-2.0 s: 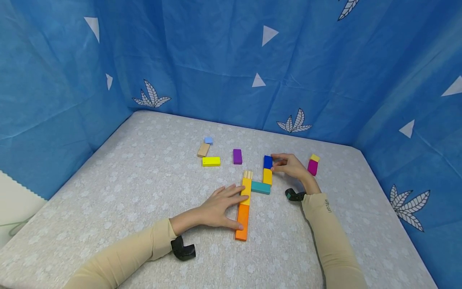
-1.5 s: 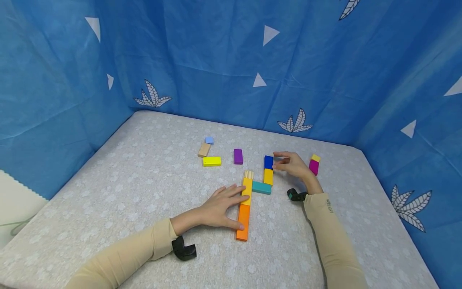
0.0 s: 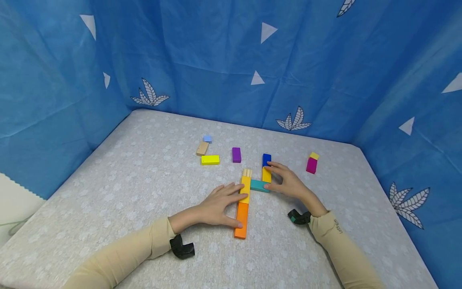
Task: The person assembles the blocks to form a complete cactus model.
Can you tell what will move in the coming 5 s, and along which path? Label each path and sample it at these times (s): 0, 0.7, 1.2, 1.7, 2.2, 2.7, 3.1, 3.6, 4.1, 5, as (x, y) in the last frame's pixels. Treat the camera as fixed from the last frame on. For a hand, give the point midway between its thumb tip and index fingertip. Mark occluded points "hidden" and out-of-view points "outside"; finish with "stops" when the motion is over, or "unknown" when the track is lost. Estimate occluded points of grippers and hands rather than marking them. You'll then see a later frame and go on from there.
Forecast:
purple rectangular block: (237, 155) (237, 155) (237, 155) (237, 155) (236, 155) (237, 154) (245, 156) (247, 160) stops
left hand: (246, 212) (245, 184) (239, 149) (235, 152) (235, 154) (235, 152) (243, 155) (245, 159) stops

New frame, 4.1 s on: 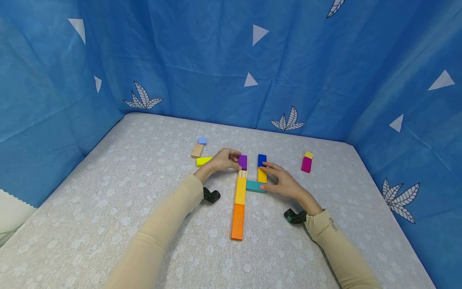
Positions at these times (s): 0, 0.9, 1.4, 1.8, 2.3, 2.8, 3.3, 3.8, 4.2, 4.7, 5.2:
left hand: (241, 161) (241, 161) (242, 161) (243, 162) (242, 163) (242, 163) (242, 162) (237, 160) (242, 173) (244, 191) (244, 193)

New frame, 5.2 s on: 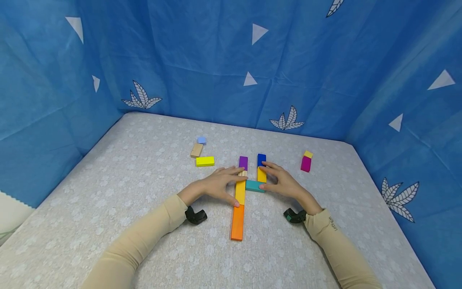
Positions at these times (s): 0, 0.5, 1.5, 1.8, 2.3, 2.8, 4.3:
magenta rectangular block: (306, 164) (306, 164) (306, 164) (306, 164) (305, 163) (303, 164) (277, 140)

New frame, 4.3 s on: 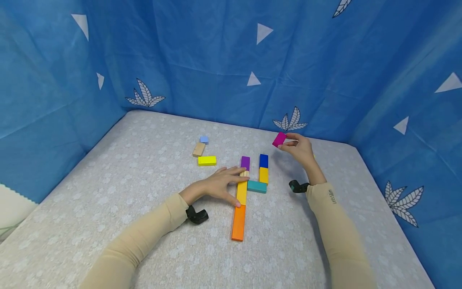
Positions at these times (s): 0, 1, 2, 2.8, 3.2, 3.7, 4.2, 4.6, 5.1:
magenta rectangular block: (279, 140) (247, 148) stops
right hand: (283, 140) (249, 147) (249, 150) (249, 151) (250, 150) (267, 146) (293, 141) (312, 144) (316, 151)

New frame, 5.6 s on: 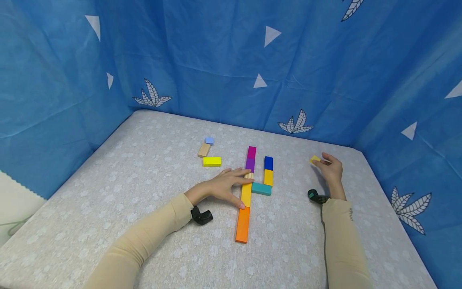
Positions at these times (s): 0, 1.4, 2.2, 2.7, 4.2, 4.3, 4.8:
small pale yellow cube: (315, 160) (315, 159) (297, 146) (280, 135) (255, 143) stops
right hand: (322, 157) (320, 161) (301, 146) (284, 135) (257, 141) stops

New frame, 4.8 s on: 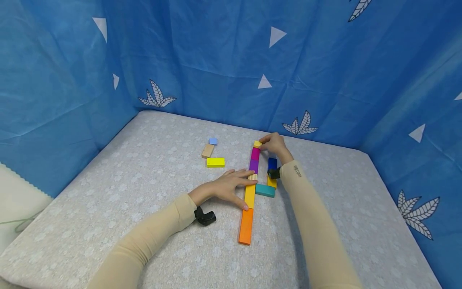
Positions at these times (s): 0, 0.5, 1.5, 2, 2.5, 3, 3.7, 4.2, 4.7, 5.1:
right hand: (260, 144) (259, 144) (263, 140) (271, 145) (274, 161) (275, 170) (271, 180) (271, 180) unknown

